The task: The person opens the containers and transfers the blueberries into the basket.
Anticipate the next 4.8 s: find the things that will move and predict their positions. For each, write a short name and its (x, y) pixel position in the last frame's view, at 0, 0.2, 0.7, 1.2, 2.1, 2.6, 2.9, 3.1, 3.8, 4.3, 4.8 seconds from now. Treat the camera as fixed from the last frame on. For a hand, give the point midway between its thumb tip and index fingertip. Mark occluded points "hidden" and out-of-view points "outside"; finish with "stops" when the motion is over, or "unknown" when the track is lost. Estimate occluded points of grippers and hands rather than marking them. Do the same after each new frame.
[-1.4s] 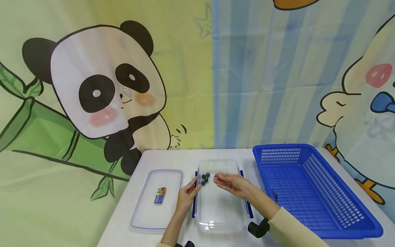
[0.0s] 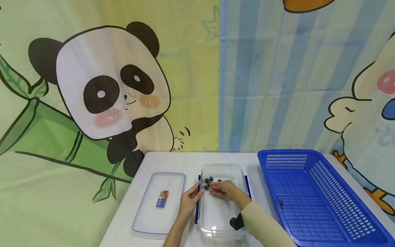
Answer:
blueberry: (206, 187) (206, 187) (206, 187) (206, 187) (206, 188) (206, 187) (207, 181) (212, 179) (285, 184) (297, 193) (287, 199)
right hand: (210, 187) (210, 186) (209, 187) (208, 187) (205, 188) (205, 186) (206, 181) (212, 178) (287, 183) (300, 193) (300, 194)

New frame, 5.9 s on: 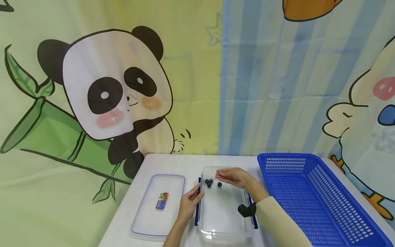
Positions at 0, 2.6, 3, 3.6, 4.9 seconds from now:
blueberry: (220, 185) (220, 180) (227, 177) (243, 169) (298, 199)
right hand: (218, 173) (222, 183) unknown

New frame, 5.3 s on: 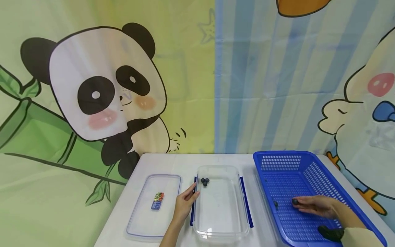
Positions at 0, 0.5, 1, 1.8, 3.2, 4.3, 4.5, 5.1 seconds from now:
blueberry: (295, 201) (272, 192) hidden hidden hidden hidden hidden hidden
blueberry: (205, 184) (205, 184) (205, 184) (205, 184) (201, 188) (231, 180) (252, 180) (290, 194)
right hand: (298, 201) (287, 186) (231, 170) (207, 183) (201, 187) (230, 178) (253, 179) (292, 194)

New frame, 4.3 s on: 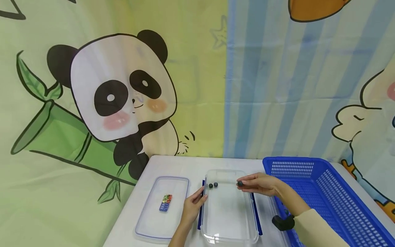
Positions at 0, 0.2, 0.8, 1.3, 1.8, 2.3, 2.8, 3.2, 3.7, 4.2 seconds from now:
blueberry: (240, 184) (262, 185) (302, 201) (289, 205) stops
right hand: (240, 183) (263, 185) (304, 201) (310, 205) (280, 175) (227, 170) (218, 181) (219, 184) (216, 185) (213, 185)

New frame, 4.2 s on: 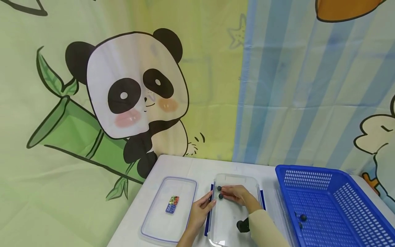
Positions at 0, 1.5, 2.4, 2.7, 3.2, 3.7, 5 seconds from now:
blueberry: (219, 188) (227, 181) (322, 204) (323, 214) (308, 230) stops
right hand: (221, 190) (228, 183) (324, 205) (326, 216) (318, 208) (249, 178) (220, 201)

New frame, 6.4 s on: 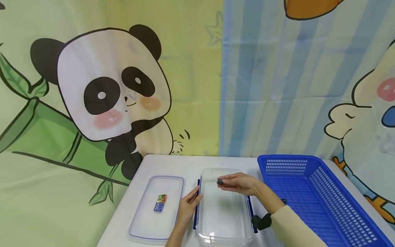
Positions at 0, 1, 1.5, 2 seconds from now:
blueberry: (220, 182) (299, 201) (298, 205) (292, 208)
right hand: (220, 181) (301, 200) (301, 204) (306, 204)

